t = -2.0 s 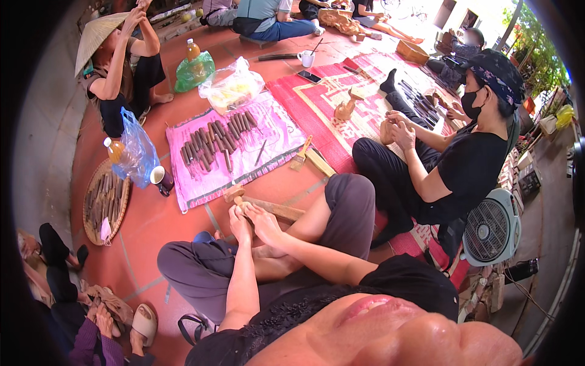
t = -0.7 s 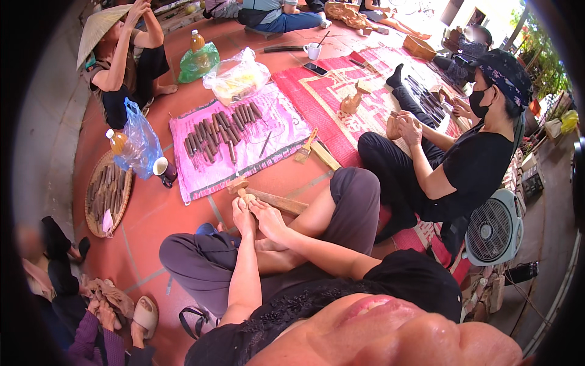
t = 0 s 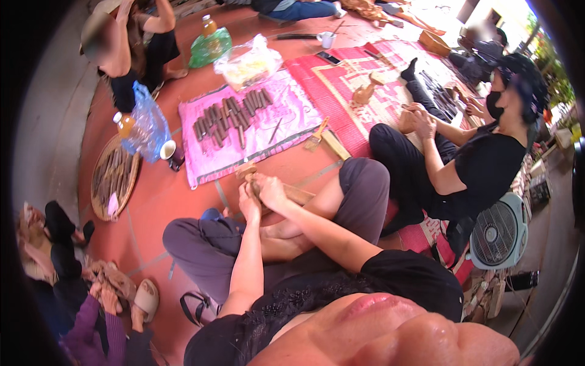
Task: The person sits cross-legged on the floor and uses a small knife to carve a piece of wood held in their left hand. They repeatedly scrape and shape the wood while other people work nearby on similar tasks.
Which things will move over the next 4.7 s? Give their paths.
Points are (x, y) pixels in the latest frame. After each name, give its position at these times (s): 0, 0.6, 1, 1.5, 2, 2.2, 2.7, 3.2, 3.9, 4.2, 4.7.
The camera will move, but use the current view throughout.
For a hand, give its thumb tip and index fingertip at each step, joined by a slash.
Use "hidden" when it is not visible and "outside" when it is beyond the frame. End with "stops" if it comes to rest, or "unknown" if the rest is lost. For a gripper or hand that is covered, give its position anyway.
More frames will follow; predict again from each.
carved wooden figurine: (250, 179) (263, 187) (254, 182) (237, 179) (256, 180) (258, 178) (256, 177) (260, 176) (263, 175) (261, 179) (264, 175)
left hand: (249, 184)/(249, 181) (252, 186)/(255, 184) (242, 181)/(250, 176) (230, 179)/(239, 172) (250, 183)/(250, 179) (256, 185)/(249, 178) (259, 186)/(252, 175) (256, 187)/(255, 181) (256, 187)/(256, 183) (255, 186)/(256, 185) (260, 185)/(260, 187)
right hand: (259, 184)/(257, 178) (270, 185)/(268, 179) (258, 179)/(252, 172) (255, 186)/(244, 176) (264, 189)/(258, 181) (270, 187)/(263, 176) (267, 185)/(263, 178) (265, 187)/(261, 184) (267, 186)/(262, 177) (270, 194)/(263, 188) (268, 186)/(264, 176)

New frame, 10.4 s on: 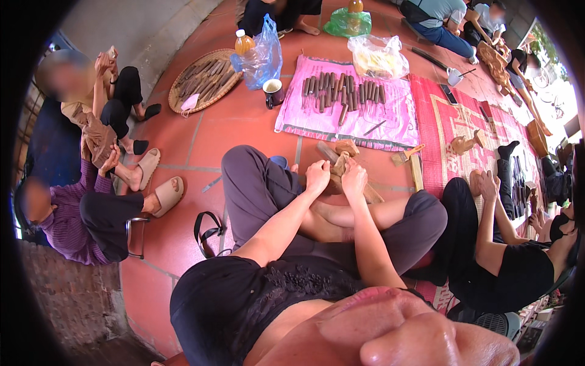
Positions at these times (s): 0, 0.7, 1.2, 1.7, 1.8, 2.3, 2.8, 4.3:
right hand: (349, 164)/(348, 160) (342, 176)/(341, 167) (342, 173)/(341, 162) (345, 171)/(343, 162) (347, 165)/(346, 157) (346, 168)/(343, 160) (347, 167)/(344, 159) (347, 162)/(345, 157)

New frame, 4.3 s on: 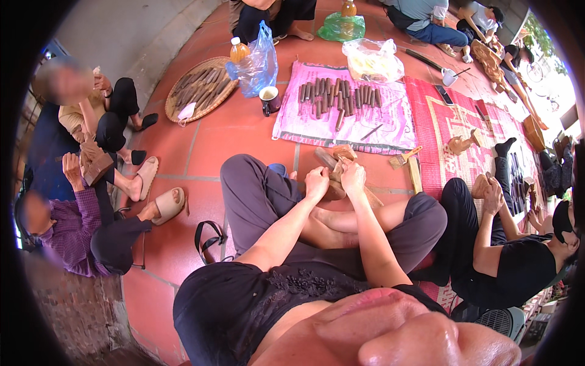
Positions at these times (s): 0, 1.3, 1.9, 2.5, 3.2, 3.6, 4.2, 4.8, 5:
right hand: (345, 167)/(344, 162) (344, 178)/(342, 168) (347, 170)/(346, 164) (345, 174)/(344, 164) (341, 179)/(340, 170) (341, 181)/(341, 173) (344, 176)/(342, 167) (349, 169)/(347, 164) (342, 177)/(340, 169)

